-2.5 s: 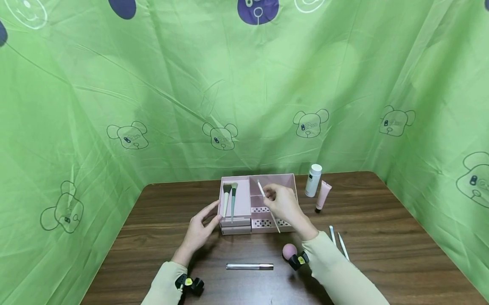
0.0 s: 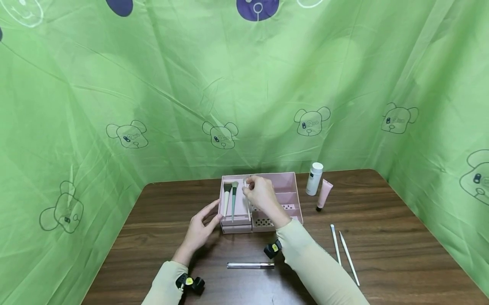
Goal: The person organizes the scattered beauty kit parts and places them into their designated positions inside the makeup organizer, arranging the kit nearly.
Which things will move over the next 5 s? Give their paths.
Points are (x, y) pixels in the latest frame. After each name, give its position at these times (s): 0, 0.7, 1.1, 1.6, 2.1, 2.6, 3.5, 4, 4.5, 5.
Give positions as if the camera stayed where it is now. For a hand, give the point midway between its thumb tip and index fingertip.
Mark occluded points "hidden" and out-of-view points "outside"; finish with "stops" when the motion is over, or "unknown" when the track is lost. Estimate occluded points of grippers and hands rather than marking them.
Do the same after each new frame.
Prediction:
right hand: (244, 186) (246, 187) (247, 188) (258, 188) (269, 192) (284, 196) (310, 205) (321, 212) (329, 218) (333, 222)

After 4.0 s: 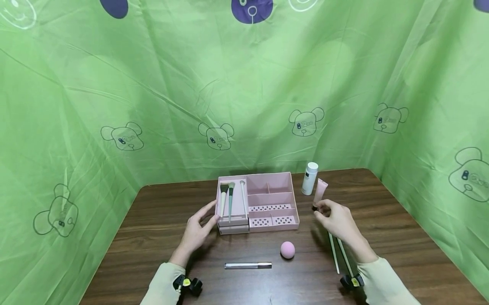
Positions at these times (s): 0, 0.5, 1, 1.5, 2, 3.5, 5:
white makeup brush with fine tip: (345, 257) (345, 257) (345, 257) (345, 257) (347, 258) (343, 254) (305, 228)
right hand: (317, 210) (324, 216) (328, 220) (333, 223) (334, 228) (335, 229) (299, 206)

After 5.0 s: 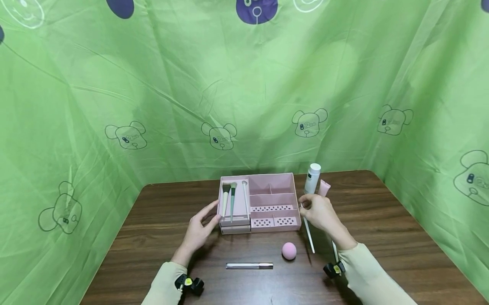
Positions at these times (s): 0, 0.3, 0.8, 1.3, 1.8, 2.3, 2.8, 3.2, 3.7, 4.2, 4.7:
white makeup brush with fine tip: (307, 229) (300, 224) (287, 218) (275, 209) (266, 206) (255, 203) (246, 202) stops
right hand: (301, 207) (295, 203) (282, 195) (270, 188) (261, 185) (250, 181) (241, 181) (239, 182) (241, 180) (242, 180) (244, 183)

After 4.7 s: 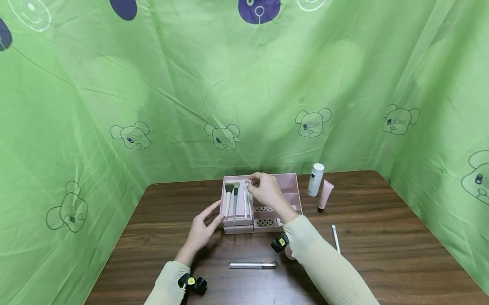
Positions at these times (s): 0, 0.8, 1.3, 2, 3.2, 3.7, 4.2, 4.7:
white makeup brush with pale blue tip: (338, 247) (338, 247) (338, 247) (338, 247) (338, 247) (338, 247) (338, 247) (338, 260)
right hand: (247, 183) (262, 192) (276, 198) (296, 204) (321, 212) (327, 218) (330, 222) (330, 227)

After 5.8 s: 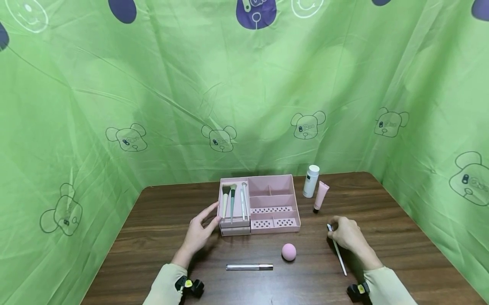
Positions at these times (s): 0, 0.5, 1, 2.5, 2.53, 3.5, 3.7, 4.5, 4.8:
white makeup brush with pale blue tip: (337, 250) (330, 245) (317, 236) (281, 215) (280, 214) (255, 203) (249, 202) (235, 203) (235, 203)
right hand: (331, 232) (323, 223) (311, 215) (276, 195) (275, 195) (249, 183) (244, 183) (236, 181) (238, 181)

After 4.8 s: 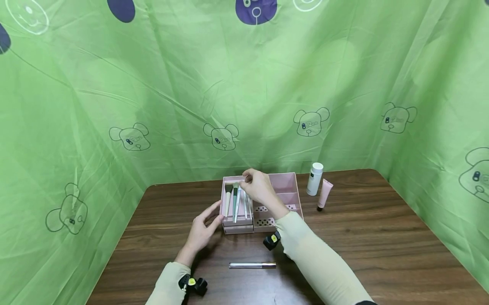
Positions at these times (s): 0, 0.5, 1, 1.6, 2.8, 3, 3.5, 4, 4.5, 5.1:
right hand: (240, 179) (244, 181) (250, 189) (255, 206) (254, 239) (252, 243) (251, 252) (251, 260) (253, 266) (254, 261)

